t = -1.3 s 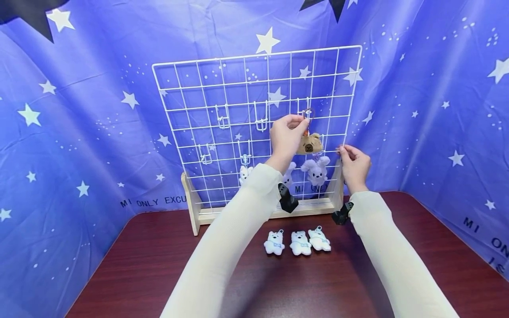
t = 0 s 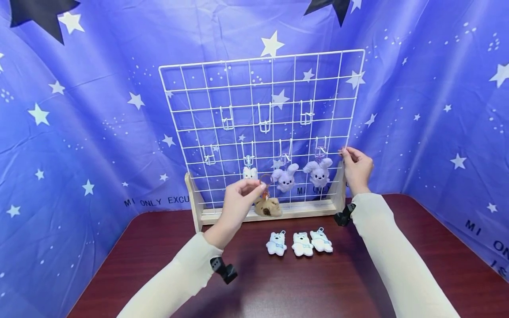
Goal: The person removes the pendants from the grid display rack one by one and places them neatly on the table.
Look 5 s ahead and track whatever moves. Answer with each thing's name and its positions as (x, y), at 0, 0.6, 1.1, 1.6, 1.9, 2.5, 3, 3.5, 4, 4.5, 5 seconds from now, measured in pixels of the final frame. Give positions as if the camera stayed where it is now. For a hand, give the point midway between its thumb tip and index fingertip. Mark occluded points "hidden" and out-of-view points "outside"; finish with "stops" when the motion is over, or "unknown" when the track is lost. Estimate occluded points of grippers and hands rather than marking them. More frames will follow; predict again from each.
brown capybara plush pendant: (268, 207) (252, 242) (254, 258) (255, 256) (255, 253) (253, 248) stops
left hand: (268, 186) (251, 226) (253, 244) (254, 239) (255, 234) (256, 234) (254, 232) (246, 204) (250, 172) (252, 163) (252, 163)

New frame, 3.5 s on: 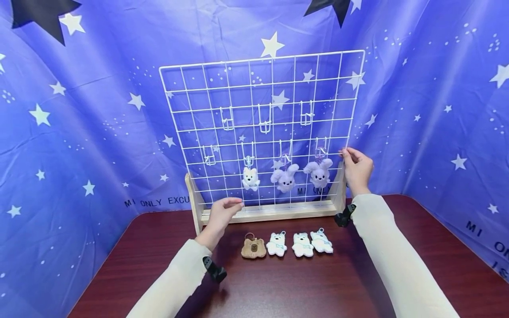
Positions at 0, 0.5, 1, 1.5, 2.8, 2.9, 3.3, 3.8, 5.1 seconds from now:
left hand: (246, 204) (250, 172) (252, 164) (252, 163) (256, 160) (255, 161) (254, 163) (253, 163) (254, 170)

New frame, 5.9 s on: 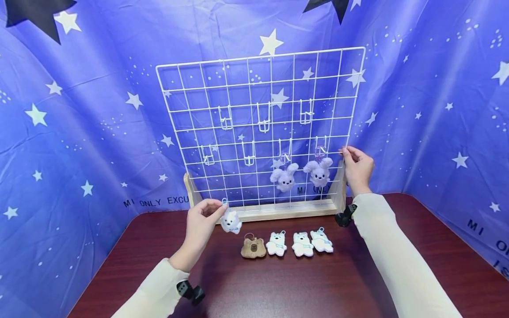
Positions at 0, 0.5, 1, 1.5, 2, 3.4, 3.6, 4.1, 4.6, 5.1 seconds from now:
white bear plush pendant: (231, 222) (229, 245) (229, 252) (231, 246) stops
left hand: (227, 207) (225, 231) (226, 239) (230, 232) (234, 231) (263, 202) (269, 191) (282, 169) (284, 160) (285, 158)

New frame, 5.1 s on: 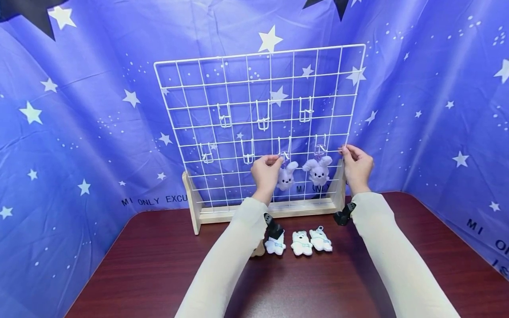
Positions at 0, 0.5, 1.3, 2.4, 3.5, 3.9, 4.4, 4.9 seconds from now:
purple bunny plush pendant: (286, 177) (287, 176) (286, 177) (285, 182) (228, 232) (210, 247) (209, 250) (214, 245)
left hand: (285, 157) (284, 156) (284, 158) (281, 163) (222, 214) (205, 229) (207, 231) (214, 223)

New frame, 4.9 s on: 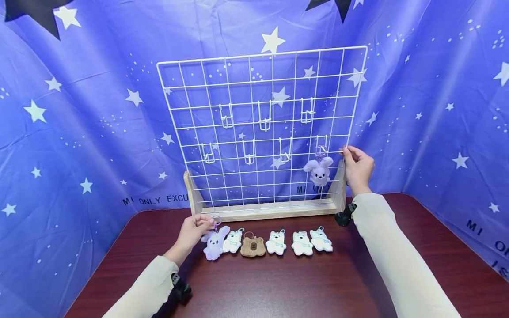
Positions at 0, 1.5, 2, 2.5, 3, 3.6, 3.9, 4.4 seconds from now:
left hand: (215, 223) (263, 197) (301, 184) (318, 167) (321, 156) (323, 151) stops

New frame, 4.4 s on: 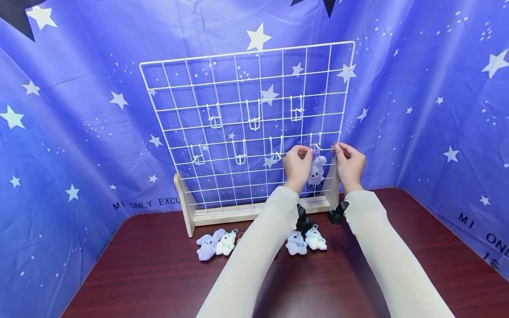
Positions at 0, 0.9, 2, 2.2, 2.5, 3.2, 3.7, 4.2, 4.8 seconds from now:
purple bunny plush pendant: (317, 171) (317, 173) (289, 199) (276, 211) (256, 221) (204, 239) (181, 243) (176, 255) (185, 249)
left hand: (315, 149) (313, 151) (283, 180) (269, 191) (246, 206) (193, 224) (169, 229) (167, 238) (182, 229)

